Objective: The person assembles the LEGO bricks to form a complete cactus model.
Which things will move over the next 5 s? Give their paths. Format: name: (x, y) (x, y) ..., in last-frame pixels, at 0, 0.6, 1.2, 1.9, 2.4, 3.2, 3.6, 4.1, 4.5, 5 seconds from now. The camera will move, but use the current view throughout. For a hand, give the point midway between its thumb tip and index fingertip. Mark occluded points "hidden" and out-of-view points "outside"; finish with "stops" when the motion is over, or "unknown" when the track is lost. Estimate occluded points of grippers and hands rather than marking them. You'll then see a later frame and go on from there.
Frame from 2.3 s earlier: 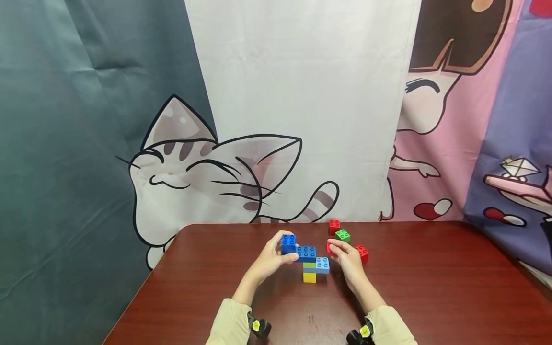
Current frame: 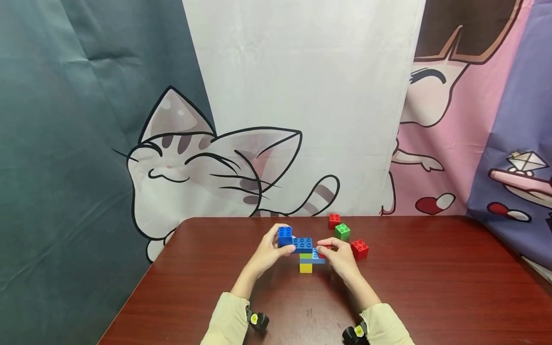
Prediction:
right hand: (318, 247) (318, 246) (317, 246) (317, 247) (317, 247) (318, 246) (324, 240) (333, 234) (344, 230) (354, 228)

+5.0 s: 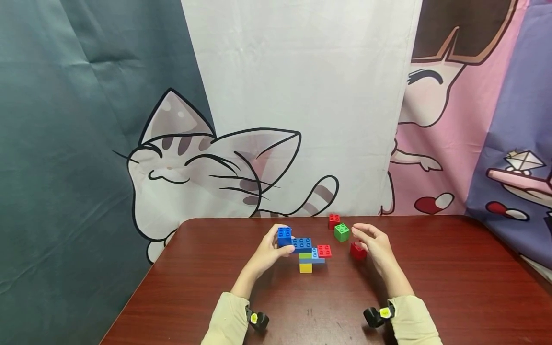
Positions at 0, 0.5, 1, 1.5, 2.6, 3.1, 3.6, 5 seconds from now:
red square LEGO brick: (358, 250) (358, 250) (358, 250) (358, 250) (359, 249) (359, 248) (359, 247) (336, 242)
right hand: (353, 228) (356, 230) (357, 233) (360, 237) (358, 244) (355, 244) (356, 241) (333, 237)

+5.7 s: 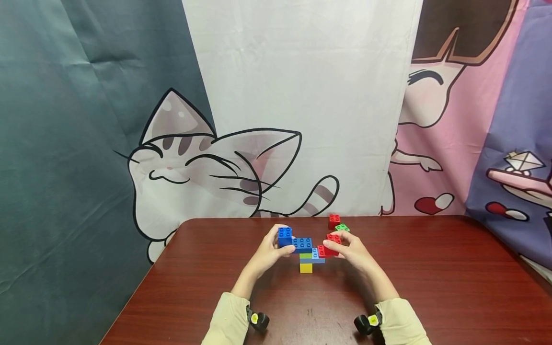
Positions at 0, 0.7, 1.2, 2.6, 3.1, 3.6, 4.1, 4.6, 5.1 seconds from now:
right hand: (328, 241) (326, 241) (325, 242) (336, 226) (347, 220) (344, 230) stops

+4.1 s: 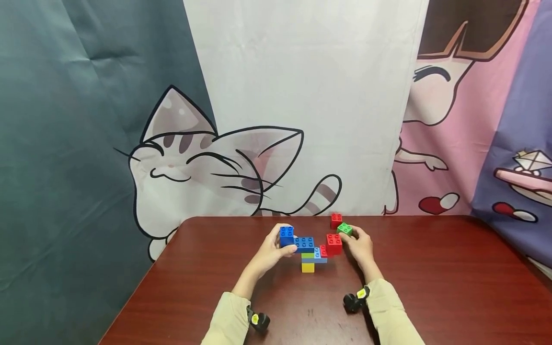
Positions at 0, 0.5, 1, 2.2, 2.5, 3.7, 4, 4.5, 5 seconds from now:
green square LEGO brick: (345, 230) (345, 231) (343, 230) (324, 219) (316, 224) (308, 235) stops
right hand: (345, 232) (346, 233) (343, 231) (325, 216) (316, 222) (306, 235) stops

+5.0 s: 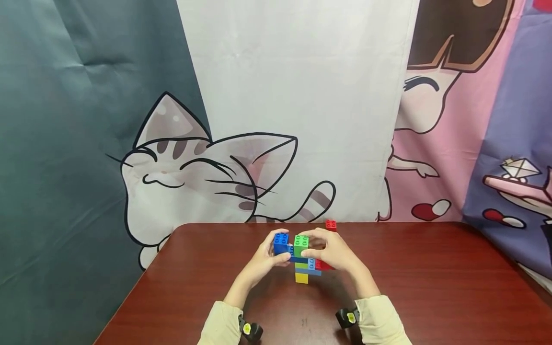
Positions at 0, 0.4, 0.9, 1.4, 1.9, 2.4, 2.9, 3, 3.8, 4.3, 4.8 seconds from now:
red square LEGO brick: (331, 225) (331, 225) (331, 225) (331, 225) (331, 226) (328, 230) (332, 231) (332, 232) (333, 223) (320, 219) (306, 229)
right hand: (299, 246) (300, 245) (322, 224) (337, 227) (331, 226) (331, 227) (334, 230) (334, 231) (335, 219) (324, 216) (309, 226)

